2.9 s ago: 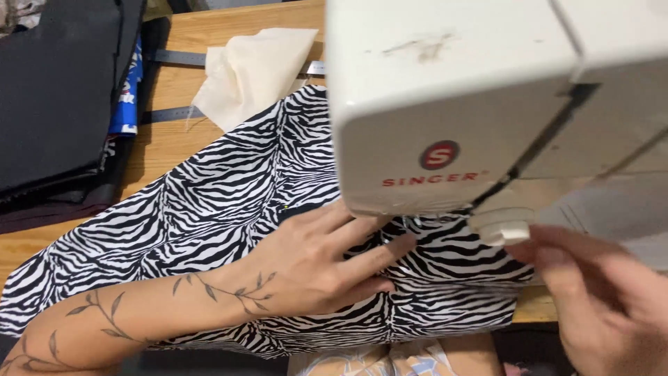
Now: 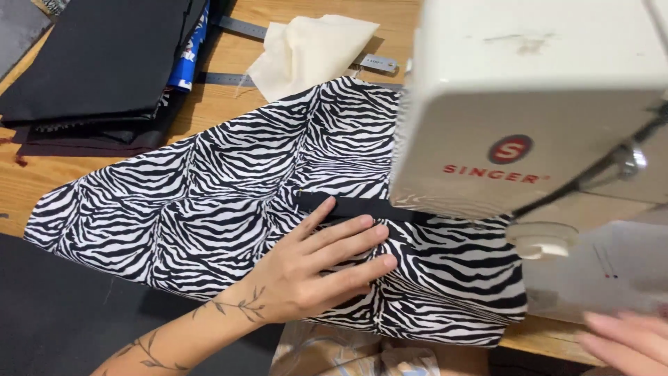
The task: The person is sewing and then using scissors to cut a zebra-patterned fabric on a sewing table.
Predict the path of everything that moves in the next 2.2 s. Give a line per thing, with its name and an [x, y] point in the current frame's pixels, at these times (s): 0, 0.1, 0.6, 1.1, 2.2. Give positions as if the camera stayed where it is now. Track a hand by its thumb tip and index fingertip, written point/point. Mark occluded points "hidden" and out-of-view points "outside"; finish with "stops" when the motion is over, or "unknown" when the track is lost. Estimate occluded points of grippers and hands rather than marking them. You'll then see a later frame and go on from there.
zebra-patterned fabric: [297, 209] [297, 206] [307, 201] [321, 195] [340, 192]
black strap: [360, 208] [362, 209] [370, 211] [366, 209] [332, 226]
left hand: [371, 282]/[391, 260] [374, 292]/[394, 265] [372, 300]/[395, 245] [377, 291]/[393, 229] [405, 261]/[415, 244]

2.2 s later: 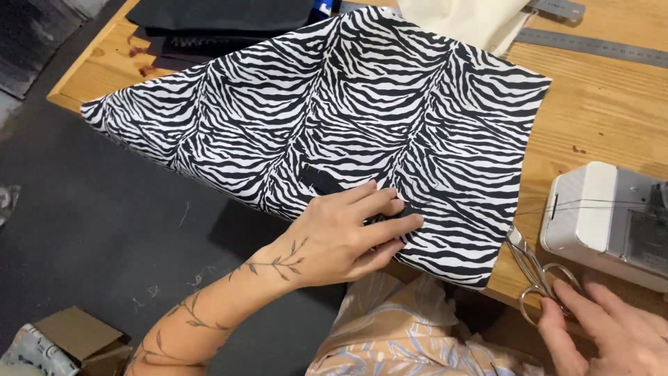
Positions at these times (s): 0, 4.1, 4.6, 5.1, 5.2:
metal scissors: [539, 276] hidden hidden hidden [488, 292]
black strap: [326, 183] [318, 167] stops
left hand: [402, 237]/[417, 219] [412, 165]/[420, 187] [420, 186]/[430, 193] [431, 193]/[442, 198] [430, 192]/[442, 199]

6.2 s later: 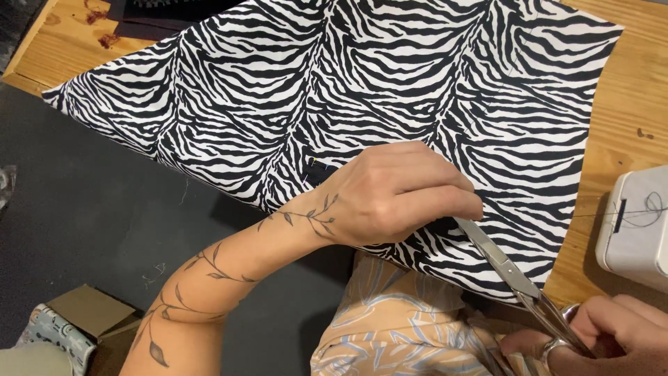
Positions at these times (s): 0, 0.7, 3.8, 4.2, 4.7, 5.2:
zebra-patterned fabric: [351, 131] [351, 131] [351, 131] [364, 122] [358, 120] [358, 118]
metal scissors: [520, 284] [537, 268] [534, 274] [603, 226] [599, 191] [595, 193]
black strap: [319, 171] [319, 171] [319, 171] [399, 217] [384, 211] [383, 208]
left hand: [462, 197]/[475, 199] [241, 230]/[244, 230] [440, 232]/[432, 197] [435, 220]/[414, 216] [419, 210]/[397, 208] [417, 207]/[396, 211]
right hand: [534, 342]/[604, 373] [517, 311]/[615, 357] [570, 334]/[618, 350] [521, 274]/[475, 244] [507, 225]/[517, 249] [500, 222]/[486, 248]

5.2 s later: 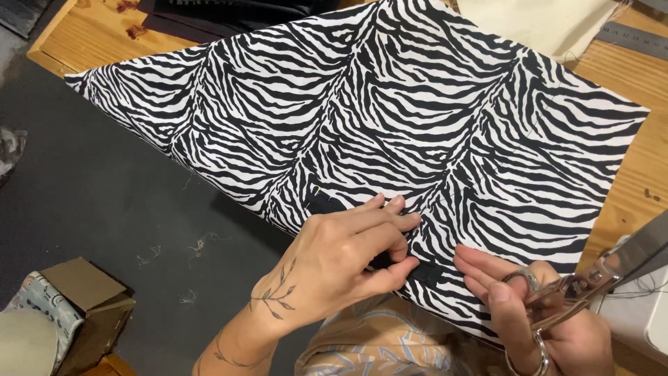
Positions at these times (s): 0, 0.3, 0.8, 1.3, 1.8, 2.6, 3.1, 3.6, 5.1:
zebra-patterned fabric: [371, 157] [372, 160] [377, 167] [380, 168] [384, 168] [389, 184] [373, 154] [326, 139] [382, 174]
metal scissors: [595, 278] [594, 281] [583, 280] [579, 271] [585, 265] [623, 350] [555, 369] [454, 343] [578, 323]
black strap: [381, 256] [384, 257] [381, 252] [377, 263] [387, 266] [403, 253] [365, 239] hidden [377, 318]
left hand: [415, 260]/[394, 260] [415, 251]/[397, 255] [433, 330]/[422, 322] [405, 260]/[383, 262] [408, 258]/[394, 244] [496, 356]/[466, 310] [400, 276]/[420, 241] [344, 238]/[328, 226] [445, 347]/[450, 315]
right hand: [496, 286]/[478, 307] [495, 285]/[472, 278] [497, 284]/[467, 271] [494, 282]/[465, 264] [494, 280]/[464, 263] outside outside outside [537, 329]/[561, 357]

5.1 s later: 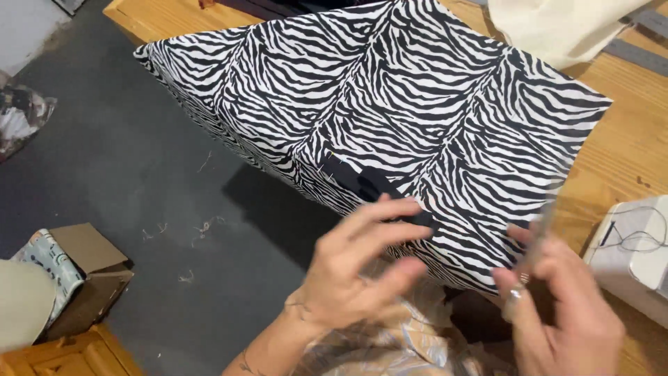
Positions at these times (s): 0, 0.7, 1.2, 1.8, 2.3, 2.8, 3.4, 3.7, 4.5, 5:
zebra-patterned fabric: [376, 141] [366, 128] [301, 134] [268, 165] [262, 185] [361, 149] [351, 123] [351, 123] [278, 103] [260, 99]
metal scissors: [530, 259] [507, 218] [422, 161] [321, 232] [318, 261] [350, 252] [352, 187] [357, 167] [341, 161] [341, 161]
black strap: [376, 186] [376, 186] [376, 186] [376, 186] [376, 186] [376, 186] [376, 186] [210, 162] [190, 92] [205, 92]
left hand: [420, 262]/[424, 234] [277, 135]/[249, 110] [255, 155]/[240, 116] [152, 131]/[98, 90] [19, 116]/[29, 124] outside [132, 98]/[141, 86] [176, 157]/[200, 152] [174, 88]/[177, 87] [178, 85]/[188, 87]
right hand: [498, 267]/[517, 290] [490, 264]/[502, 279] [427, 206]/[446, 211] [311, 294]/[337, 294] [301, 315]/[330, 308] [331, 322]/[361, 330] [349, 247]/[384, 242] [355, 220]/[387, 201] [190, 235]/[174, 180] [195, 232]/[178, 176]

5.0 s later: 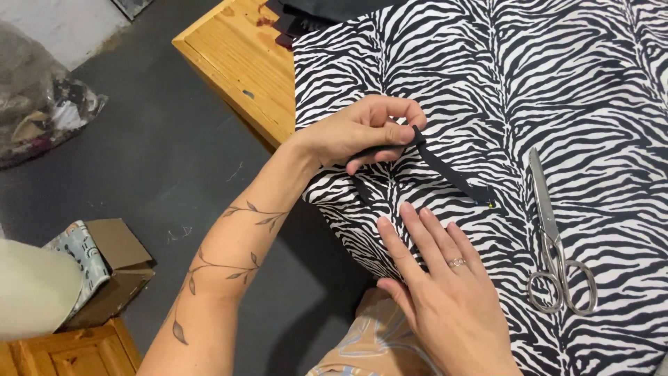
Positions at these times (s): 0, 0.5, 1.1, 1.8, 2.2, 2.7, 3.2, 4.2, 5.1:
zebra-patterned fabric: [501, 167] [527, 178] [561, 174] [598, 199] [502, 177] [555, 187] [527, 189] [518, 186] [564, 181]
metal scissors: [550, 236] [550, 236] [565, 234] [528, 278] [260, 77] [277, 66] [298, 66] stops
black strap: [415, 140] [407, 182] [467, 196] [420, 189] [420, 189] [420, 189] [420, 189] [444, 242] [447, 279]
left hand: [415, 136]/[415, 138] [425, 166]/[442, 162] [499, 228]/[497, 209] [552, 300]/[556, 295] [266, 79]/[272, 86] [284, 69]/[275, 69] [437, 142]/[435, 115] [449, 210]/[450, 198] [502, 252]/[526, 237]
right hand: [378, 278]/[382, 222] [430, 273]/[442, 242] [534, 284]/[559, 248] [507, 340]/[567, 298] [458, 313]/[503, 263] [469, 315]/[518, 248] [478, 307]/[519, 258] [563, 307]/[520, 231] [510, 286]/[525, 268]

